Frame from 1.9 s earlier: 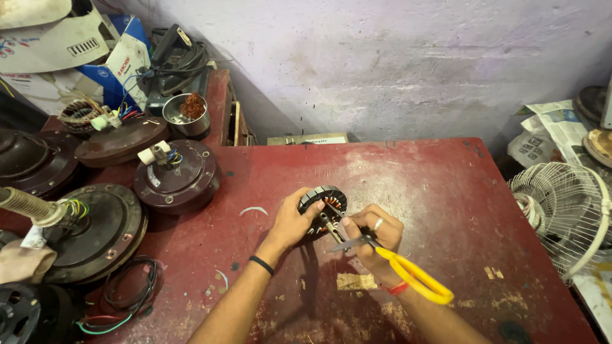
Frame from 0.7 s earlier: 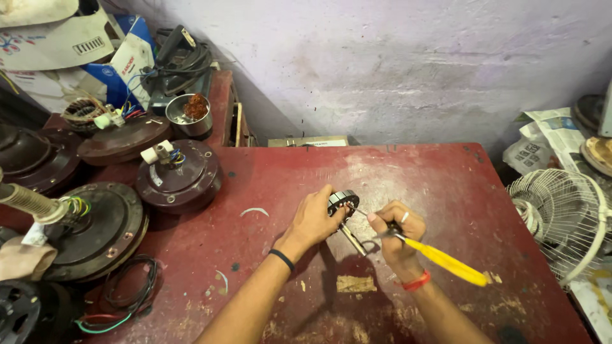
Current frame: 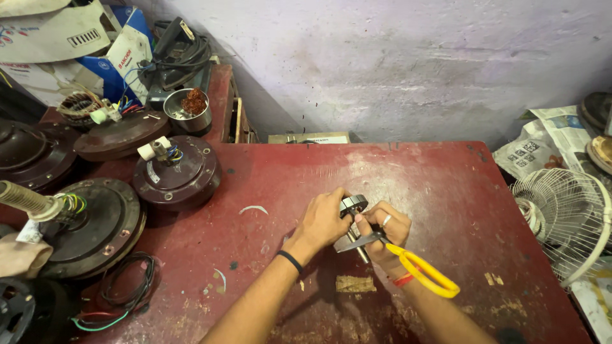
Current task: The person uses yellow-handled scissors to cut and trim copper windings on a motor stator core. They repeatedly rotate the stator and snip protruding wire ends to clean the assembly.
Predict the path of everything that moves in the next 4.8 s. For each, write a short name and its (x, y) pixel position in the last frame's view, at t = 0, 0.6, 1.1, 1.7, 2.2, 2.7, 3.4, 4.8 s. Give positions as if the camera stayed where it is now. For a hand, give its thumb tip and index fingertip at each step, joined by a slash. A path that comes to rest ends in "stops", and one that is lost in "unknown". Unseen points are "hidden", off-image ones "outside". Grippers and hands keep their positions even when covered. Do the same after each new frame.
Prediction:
black motor stator with copper windings: (350, 208) (341, 208) (337, 209) (329, 221) (328, 212) (329, 219) (327, 217) (310, 239)
yellow-handled scissors: (386, 243) (381, 248) (377, 234) (407, 231) (443, 235) (373, 250) (380, 264) (437, 242)
left hand: (350, 214)/(349, 197) (341, 211)/(335, 200) (339, 207)/(333, 195) (332, 216)/(327, 208) (327, 210)/(325, 202) (333, 217)/(328, 208) (325, 209)/(323, 196) (283, 233)/(301, 221)
right hand: (359, 214)/(368, 223) (352, 220)/(360, 227) (349, 211)/(360, 221) (371, 208)/(378, 219) (406, 214)/(409, 223) (345, 225)/(354, 231) (353, 233)/(358, 237) (419, 226)/(418, 234)

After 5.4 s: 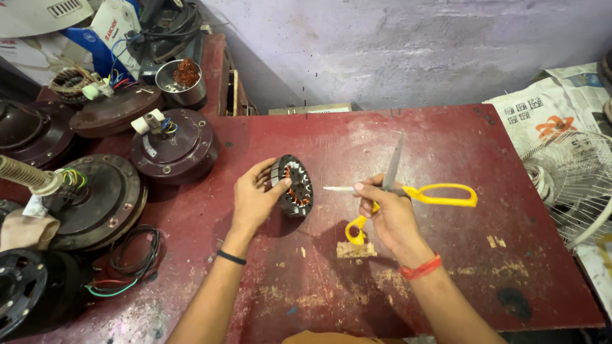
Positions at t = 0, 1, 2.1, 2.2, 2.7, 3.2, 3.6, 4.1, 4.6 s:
black motor stator with copper windings: (294, 185) (307, 187) (306, 188) (305, 186) (305, 188) (299, 188) (298, 188) (302, 186) (310, 185)
yellow-handled scissors: (396, 193) (369, 183) (346, 154) (349, 172) (351, 214) (334, 212) (329, 216) (332, 208) (378, 185)
left hand: (285, 182)/(276, 160) (312, 179)/(313, 157) (309, 179)/(307, 161) (309, 178)/(307, 159) (306, 177)/(300, 162) (303, 179)/(295, 163) (303, 179)/(296, 163) (307, 178)/(301, 162) (312, 179)/(311, 155)
right hand: (363, 187)/(369, 186) (338, 175)/(345, 181) (324, 163)/(337, 168) (327, 168)/(337, 174) (330, 192)/(333, 191) (319, 194)/(320, 193) (315, 205)/(314, 197) (316, 187)/(321, 188) (344, 178)/(349, 182)

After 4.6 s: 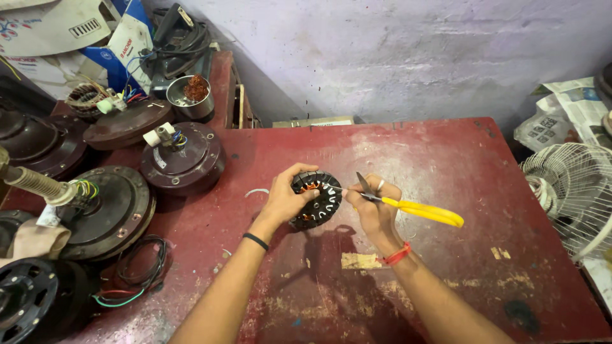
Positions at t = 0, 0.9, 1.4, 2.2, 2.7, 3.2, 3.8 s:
yellow-handled scissors: (382, 200) (349, 197) (372, 197) (357, 197) (380, 200) (356, 166) (350, 235)
right hand: (348, 192)/(353, 196) (327, 186)/(336, 191) (338, 190)/(343, 192) (330, 189)/(331, 191) (346, 195)/(343, 190) (336, 181)/(332, 179) (331, 212)/(331, 209)

